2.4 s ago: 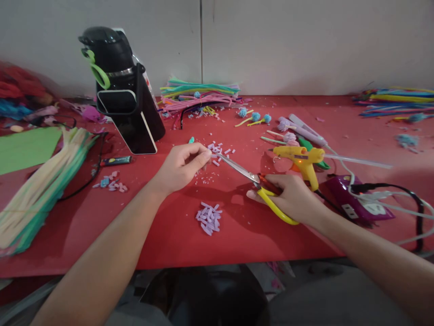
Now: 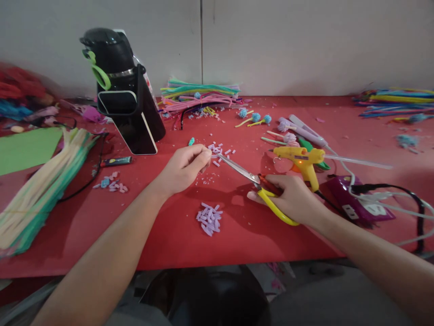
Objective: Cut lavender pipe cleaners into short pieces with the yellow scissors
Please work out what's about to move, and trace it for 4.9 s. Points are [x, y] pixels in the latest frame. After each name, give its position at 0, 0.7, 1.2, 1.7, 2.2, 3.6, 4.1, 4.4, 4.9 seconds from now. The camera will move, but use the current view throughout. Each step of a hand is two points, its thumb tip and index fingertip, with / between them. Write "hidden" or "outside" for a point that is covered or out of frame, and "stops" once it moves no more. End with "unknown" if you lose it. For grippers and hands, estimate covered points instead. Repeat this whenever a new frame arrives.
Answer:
yellow-handled scissors: [258, 183] [258, 183] [258, 180] [259, 180] [266, 187] [261, 184] [260, 178] [259, 178] [262, 176]
short lavender pipe cleaner piece: hidden hidden hidden hidden hidden [210, 147] [216, 143] [219, 144] [219, 140]
left hand: [211, 152]/[205, 169] [212, 152]/[204, 169] [211, 156]/[205, 171] [219, 187]/[201, 196] [210, 159]/[212, 159] [213, 141]/[210, 144] [219, 134]/[211, 141] [220, 137]/[213, 142] [217, 133]/[218, 143]
right hand: [246, 197]/[274, 197] [246, 197]/[272, 197] [245, 193]/[274, 195] [246, 193]/[275, 195] [262, 198]/[284, 197] [255, 199]/[281, 198] [247, 192]/[277, 194] [245, 192]/[276, 193] [248, 187]/[280, 191]

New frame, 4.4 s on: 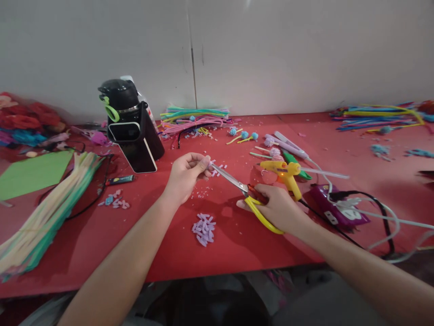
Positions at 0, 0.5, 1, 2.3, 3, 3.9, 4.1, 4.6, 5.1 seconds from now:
short lavender pipe cleaner piece: [210, 163] [211, 160] [214, 160] [214, 157] [200, 162] [206, 170] stops
left hand: [211, 158]/[206, 162] [208, 154]/[210, 162] [214, 159]/[212, 169] [212, 161]/[212, 167] [201, 159]/[200, 169] [206, 170]/[203, 179] [205, 170]/[203, 179] [205, 170]/[203, 180] [204, 168]/[200, 182]

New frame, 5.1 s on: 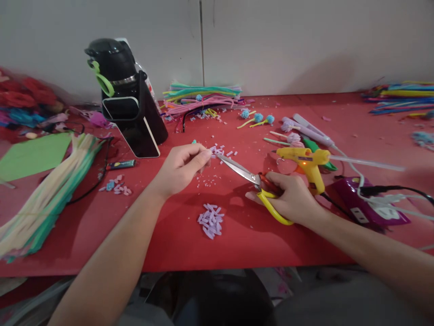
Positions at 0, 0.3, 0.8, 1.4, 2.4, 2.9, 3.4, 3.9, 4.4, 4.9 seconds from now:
left hand: [211, 152]/[206, 169] [212, 153]/[209, 168] [213, 154]/[210, 167] [213, 152]/[207, 169] [212, 149]/[210, 168] [214, 149]/[213, 168] [213, 149]/[213, 166] [213, 149]/[215, 165] [212, 148]/[211, 166] [212, 148]/[211, 166]

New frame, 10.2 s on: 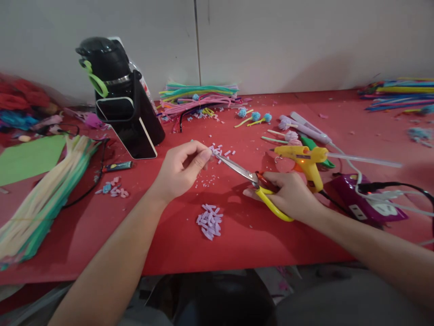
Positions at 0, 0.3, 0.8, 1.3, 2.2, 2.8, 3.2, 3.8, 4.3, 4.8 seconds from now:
yellow-handled scissors: [256, 180] [258, 178] [255, 181] [264, 187] [268, 193] [258, 193] [252, 190] [249, 193] [249, 194] [250, 190]
short lavender pipe cleaner piece: hidden hidden hidden hidden hidden [186, 184] [195, 178] stops
left hand: [211, 151]/[209, 163] [211, 153]/[209, 165] [207, 193]/[209, 197] [199, 194]/[193, 199] [218, 159]/[216, 162] [187, 188]/[186, 184] [195, 179]/[195, 186] [196, 177]/[195, 192] [197, 178]/[196, 190] [196, 177]/[196, 188]
right hand: [244, 194]/[273, 195] [244, 192]/[270, 193] [243, 196]/[271, 195] [256, 198]/[280, 199] [265, 205]/[285, 205] [252, 208]/[274, 206] [246, 204]/[269, 199] [241, 208]/[268, 204] stops

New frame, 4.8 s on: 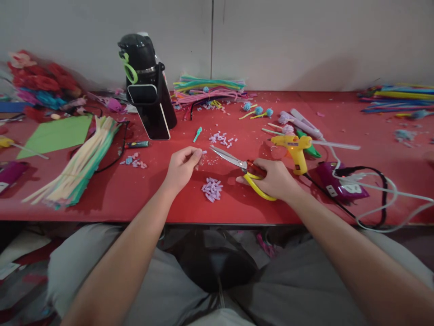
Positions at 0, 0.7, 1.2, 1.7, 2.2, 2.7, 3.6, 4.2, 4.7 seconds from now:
right hand: [237, 179]/[260, 176] [235, 181]/[261, 178] [235, 179]/[260, 178] [236, 180]/[261, 177] [233, 183]/[260, 181] [233, 181]/[259, 181] [232, 174]/[250, 181] [238, 175]/[262, 175] [236, 182]/[259, 179]

